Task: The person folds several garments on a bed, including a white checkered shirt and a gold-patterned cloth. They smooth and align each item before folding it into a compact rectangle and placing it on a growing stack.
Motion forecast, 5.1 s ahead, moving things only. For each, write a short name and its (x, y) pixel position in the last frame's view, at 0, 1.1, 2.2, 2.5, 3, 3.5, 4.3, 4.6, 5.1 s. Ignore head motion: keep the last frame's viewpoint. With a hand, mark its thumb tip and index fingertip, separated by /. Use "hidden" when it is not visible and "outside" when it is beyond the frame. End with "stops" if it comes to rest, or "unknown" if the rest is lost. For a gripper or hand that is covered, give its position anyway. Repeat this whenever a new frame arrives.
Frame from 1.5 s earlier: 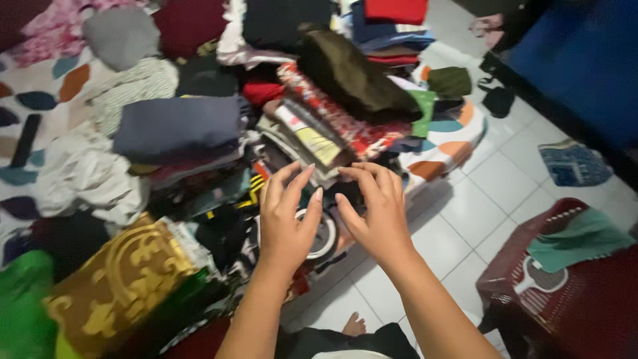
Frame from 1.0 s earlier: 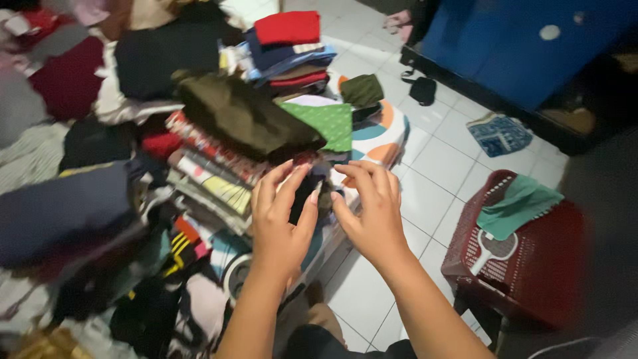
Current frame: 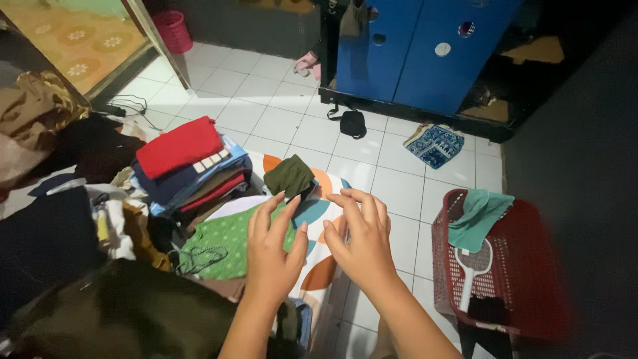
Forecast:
left hand: (302, 226)/(296, 198) (367, 46)/(362, 28) outside outside outside outside outside outside (76, 20)/(59, 18)
right hand: (327, 227)/(331, 197) (382, 54)/(385, 30) outside outside outside outside outside outside outside

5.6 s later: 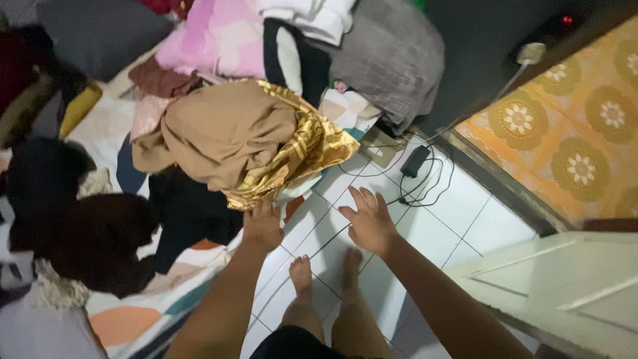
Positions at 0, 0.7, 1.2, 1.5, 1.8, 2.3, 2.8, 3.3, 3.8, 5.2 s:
gold floral-patterned cloth: (304, 152) (304, 151) (288, 149) (261, 130) (191, 117) (87, 63) (55, 32) (139, 92) (61, 11) outside
left hand: (278, 231)/(274, 208) (257, 221)/(250, 199) (217, 203)/(207, 190) (235, 148)/(206, 131) (45, 82)/(36, 70) outside outside outside (68, 55)/outside unknown
right hand: (354, 228)/(341, 210) (340, 178)/(332, 159) (322, 114)/(312, 106) (171, 33)/(157, 21) outside outside outside outside unknown

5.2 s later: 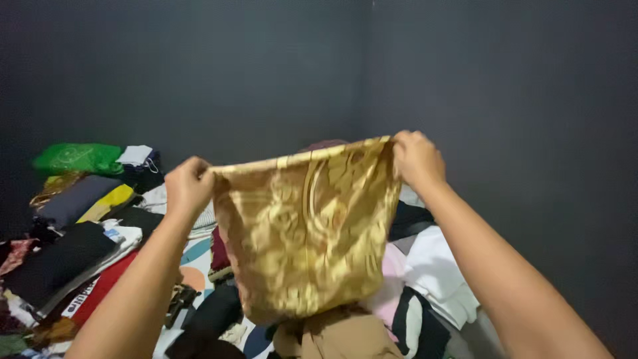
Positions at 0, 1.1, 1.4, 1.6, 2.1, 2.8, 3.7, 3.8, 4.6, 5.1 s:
gold floral-patterned cloth: (307, 229) (315, 317) (305, 295) (304, 287) (315, 278) (323, 289) (330, 196) (331, 171) (326, 205) (331, 252)
left hand: (208, 169)/(207, 166) (186, 332)/(191, 325) (209, 283)/(208, 283) (221, 267)/(217, 270) (270, 255)/(265, 246) (339, 234)/(336, 230) (295, 147)/(299, 140) (281, 136)/(285, 130) (266, 142)/(270, 135) (280, 207)/(280, 202)
right hand: (400, 143)/(397, 141) (410, 292)/(405, 287) (376, 254)/(375, 246) (357, 234)/(360, 229) (343, 227)/(344, 218) (372, 305)/(378, 306) (389, 179)/(393, 176) (391, 154)/(394, 150) (398, 152)/(399, 150) (386, 218)/(384, 214)

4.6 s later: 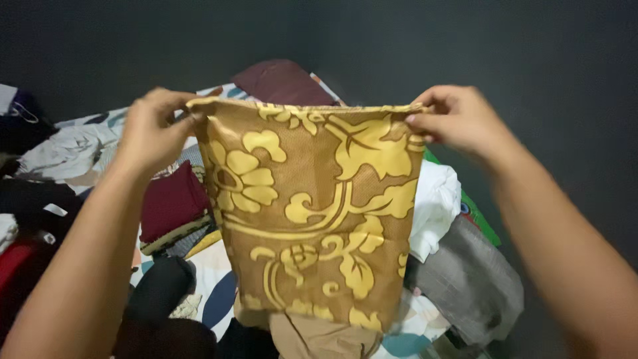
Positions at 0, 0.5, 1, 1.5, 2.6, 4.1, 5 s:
gold floral-patterned cloth: (314, 211) (319, 250) (324, 266) (330, 270) (358, 164) (333, 260) (330, 265)
left hand: (198, 118)/(202, 103) (240, 198)/(239, 191) (259, 306)/(267, 293) (319, 243)/(322, 231) (329, 129)/(325, 120) (304, 243)/(291, 230) (297, 258)/(287, 259)
right hand: (415, 121)/(414, 115) (381, 193)/(379, 189) (399, 295)/(386, 285) (379, 282)/(383, 284) (408, 177)/(407, 167) (364, 252)/(373, 237) (360, 263)/(366, 271)

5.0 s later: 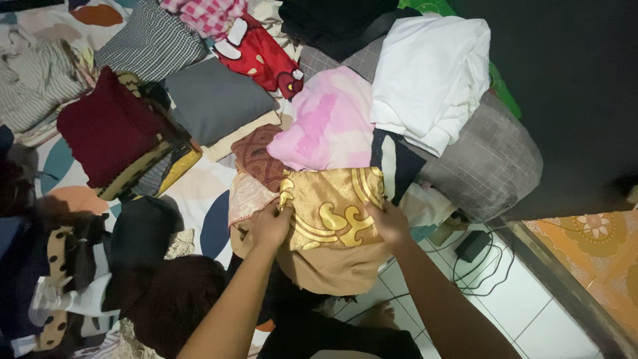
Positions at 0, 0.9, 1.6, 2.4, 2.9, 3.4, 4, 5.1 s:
gold floral-patterned cloth: (331, 207) (342, 311) outside outside outside hidden hidden hidden
left hand: (290, 206)/(279, 206) (266, 345)/(259, 314) outside unknown
right hand: (366, 203)/(372, 206) (401, 285)/(387, 258) outside outside outside outside unknown

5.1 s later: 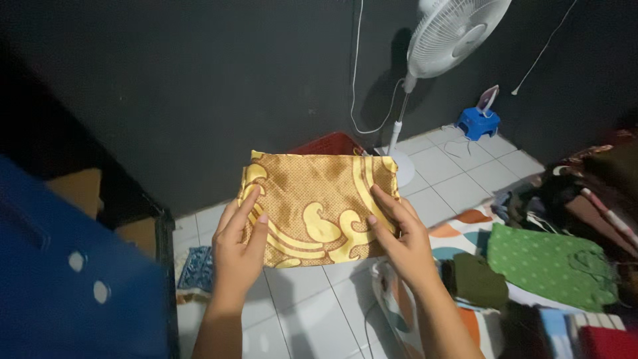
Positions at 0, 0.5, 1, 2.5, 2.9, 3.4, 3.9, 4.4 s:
gold floral-patterned cloth: (319, 209) (309, 118) (329, 58) (403, 18) (414, 17) (440, 20) (474, 25) (496, 23)
left hand: (264, 217)/(256, 188) (261, 120)/(258, 102) (294, 63)/(286, 45) (380, 9)/outside (396, 7)/outside (421, 14)/(430, 6) (455, 18)/(464, 9) (482, 13)/(493, 4)
right hand: (372, 223)/(375, 190) (345, 125)/(353, 101) (355, 63)/(363, 37) (420, 27)/(436, 15) (427, 28)/(443, 16) (454, 28)/(469, 16) (487, 34)/(504, 24) (503, 33)/(522, 26)

